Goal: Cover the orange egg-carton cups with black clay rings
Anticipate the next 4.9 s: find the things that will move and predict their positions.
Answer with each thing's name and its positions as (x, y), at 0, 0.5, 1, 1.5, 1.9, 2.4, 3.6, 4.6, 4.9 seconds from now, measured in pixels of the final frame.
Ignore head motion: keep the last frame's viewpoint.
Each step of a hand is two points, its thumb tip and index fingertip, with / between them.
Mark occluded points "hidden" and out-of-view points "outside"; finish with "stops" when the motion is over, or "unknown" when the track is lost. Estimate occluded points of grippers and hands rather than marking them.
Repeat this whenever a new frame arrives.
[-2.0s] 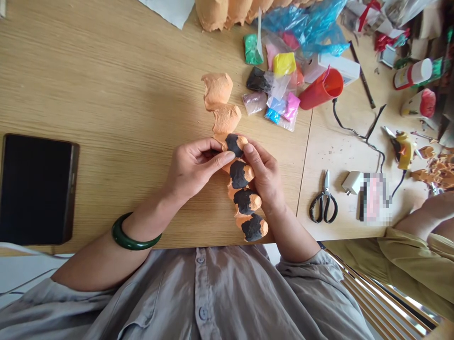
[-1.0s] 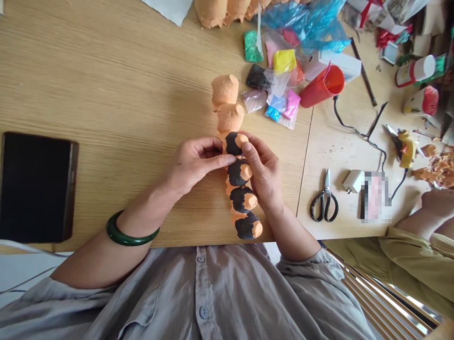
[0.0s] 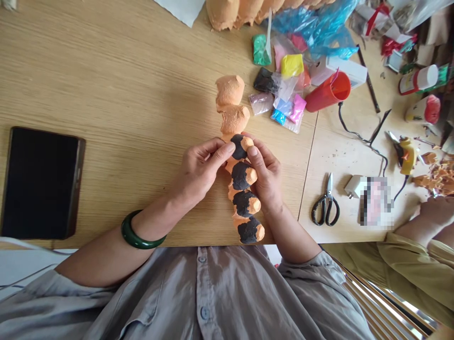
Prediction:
left hand: (238, 142)/(230, 161) (247, 147)/(235, 151) (236, 133)/(232, 150) (250, 153)/(237, 153) (246, 156)/(232, 157) (242, 145)/(238, 153) (242, 160)/(227, 143) (247, 154)/(234, 164) (247, 151)/(236, 165)
right hand: (247, 142)/(238, 134) (248, 142)/(238, 133) (247, 143)/(241, 127) (250, 144)/(245, 129) (256, 145)/(242, 135) (258, 142)/(248, 132) (246, 151)/(237, 138) (255, 140)/(241, 136) (259, 139)/(246, 136)

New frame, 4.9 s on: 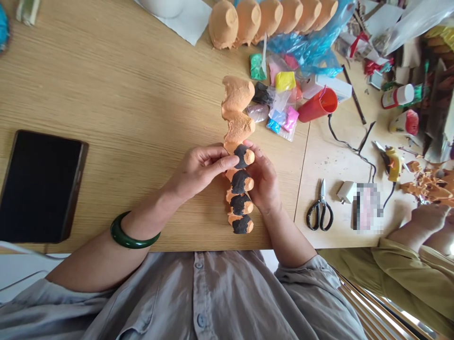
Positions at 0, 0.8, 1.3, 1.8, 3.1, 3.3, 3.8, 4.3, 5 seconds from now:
orange egg-carton strip with black clay rings: (240, 162) (234, 163) (235, 164) (235, 167) (231, 168) (232, 162) (233, 162) (224, 158) (224, 158)
left hand: (244, 157)/(233, 169) (239, 148)/(227, 163) (239, 150)/(228, 167) (237, 143)/(229, 160) (237, 144)/(230, 154) (233, 140)/(223, 151) (234, 144)/(230, 149) (215, 133)/(212, 130) (235, 144)/(248, 142)
right hand: (255, 146)/(243, 143) (248, 148)/(235, 159) (246, 153)/(239, 163) (244, 145)/(235, 157) (245, 145)/(236, 154) (247, 145)/(237, 153) (244, 148)/(237, 155) (242, 152)/(233, 146) (237, 161)/(228, 157)

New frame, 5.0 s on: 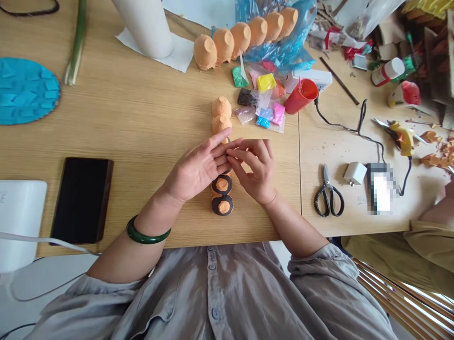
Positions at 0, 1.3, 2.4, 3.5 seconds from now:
small piece of black clay: hidden (229, 154) (241, 143) (237, 148)
left hand: (219, 133)/(235, 135) (234, 149)/(227, 162) (200, 136)/(200, 143) (223, 141)/(220, 146)
right hand: (230, 154)/(223, 153) (230, 156)/(227, 156) (240, 139)/(237, 149) (238, 149)/(234, 149)

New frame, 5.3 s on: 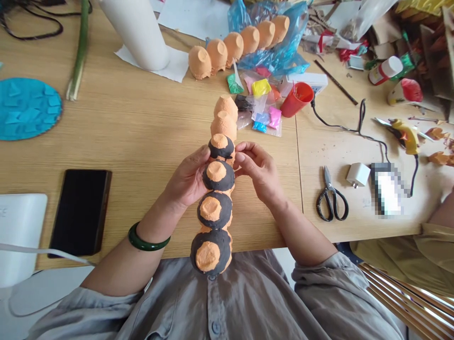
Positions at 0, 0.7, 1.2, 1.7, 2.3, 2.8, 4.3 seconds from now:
right hand: (231, 151)/(234, 153) (229, 157)/(229, 164) (235, 151)/(232, 165) (231, 156)/(231, 163) (227, 166)/(234, 165) (237, 154)/(232, 161) (237, 153)/(234, 165)

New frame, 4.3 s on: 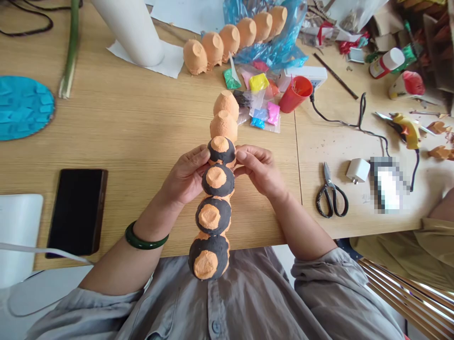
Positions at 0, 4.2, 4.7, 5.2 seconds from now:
orange egg-carton strip with black clay rings: (219, 175) (216, 161) stops
right hand: (234, 148)/(231, 162) (225, 159)/(221, 149) (235, 150)/(228, 145) (215, 169)/(209, 157)

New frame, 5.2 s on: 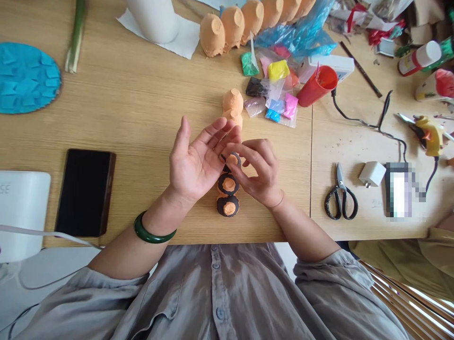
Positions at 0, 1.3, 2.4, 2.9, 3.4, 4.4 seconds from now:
orange egg-carton strip with black clay rings: (231, 155) (230, 139) (246, 151) (254, 156) (250, 149) (252, 152)
left hand: (193, 102)/(223, 123) (239, 144)/(223, 115) (252, 170)/(238, 126) (257, 180)/(247, 133) (254, 177)/(241, 127) (254, 173)/(245, 129)
right hand: (228, 161)/(222, 148) (251, 134)/(248, 133) (266, 128)/(264, 133) (262, 129)/(263, 137) (265, 130)/(257, 144) (263, 132)/(255, 145)

